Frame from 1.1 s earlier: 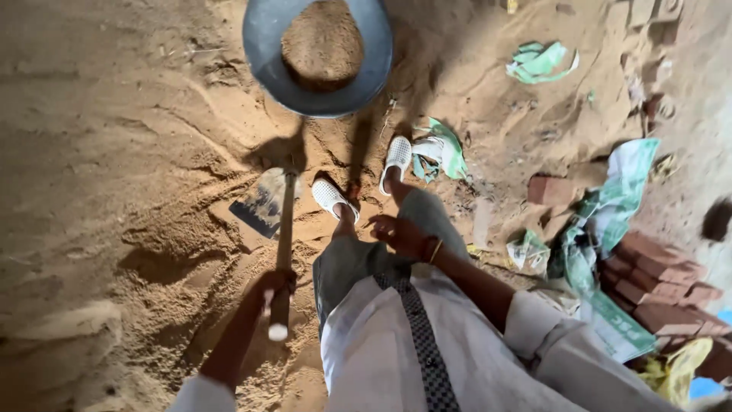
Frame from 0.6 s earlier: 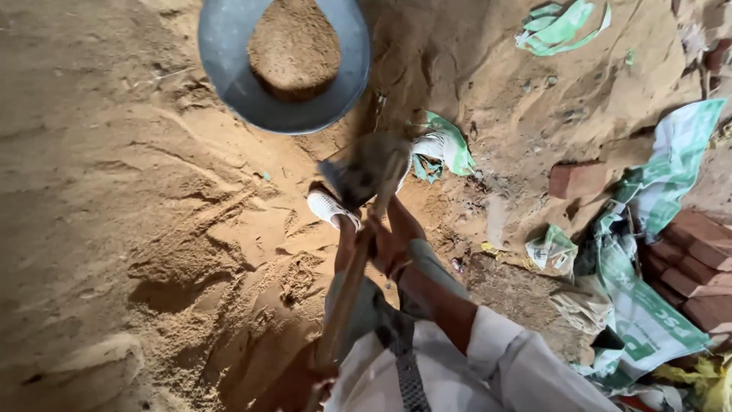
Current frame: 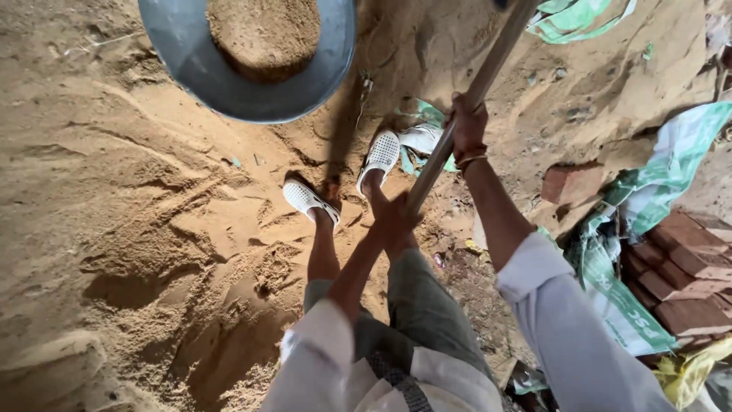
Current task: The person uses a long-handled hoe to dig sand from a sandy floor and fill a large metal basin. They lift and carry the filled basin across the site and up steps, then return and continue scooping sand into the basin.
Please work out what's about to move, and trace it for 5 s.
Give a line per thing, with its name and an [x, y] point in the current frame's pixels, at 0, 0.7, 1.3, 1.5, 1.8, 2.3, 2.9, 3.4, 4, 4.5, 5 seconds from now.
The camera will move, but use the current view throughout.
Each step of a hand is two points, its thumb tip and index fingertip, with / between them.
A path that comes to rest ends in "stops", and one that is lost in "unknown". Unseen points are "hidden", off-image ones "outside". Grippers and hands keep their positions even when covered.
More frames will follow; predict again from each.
long-handled hoe: [483, 80] [436, 119] [417, 145] [402, 140] [402, 118] [459, 110] [358, 242] [247, 375] [184, 296] [43, 148] [172, 193]
left hand: [423, 219]/[420, 204] [409, 245]/[400, 240] [370, 270]/[358, 246] [358, 250]/[348, 234] [336, 239]/[329, 234] [432, 265]/[419, 262] outside/[328, 376] outside outside [165, 282]/[168, 274] [213, 310]/[216, 317]
right hand: [454, 96]/[457, 102] [403, 171]/[411, 174] [376, 199]/[377, 203] [365, 182]/[364, 188] [377, 133]/[377, 139] [442, 133]/[448, 141] [385, 156]/[384, 166] [218, 366]/[221, 367] [162, 250]/[169, 250] [115, 166]/[122, 167] [238, 222]/[241, 223]

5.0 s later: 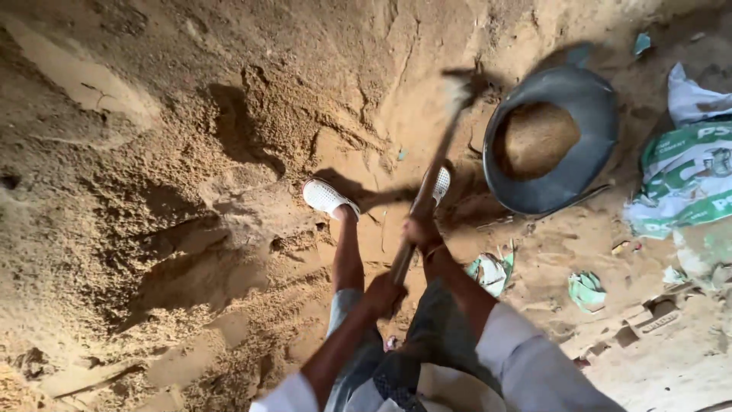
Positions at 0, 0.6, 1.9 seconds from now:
long-handled hoe: [432, 177] [392, 208] [324, 261]
left hand: [404, 290]/[397, 295] [404, 278]/[404, 285] outside
right hand: [400, 221]/[402, 225] [382, 224]/[383, 226] [327, 207]/[335, 207]

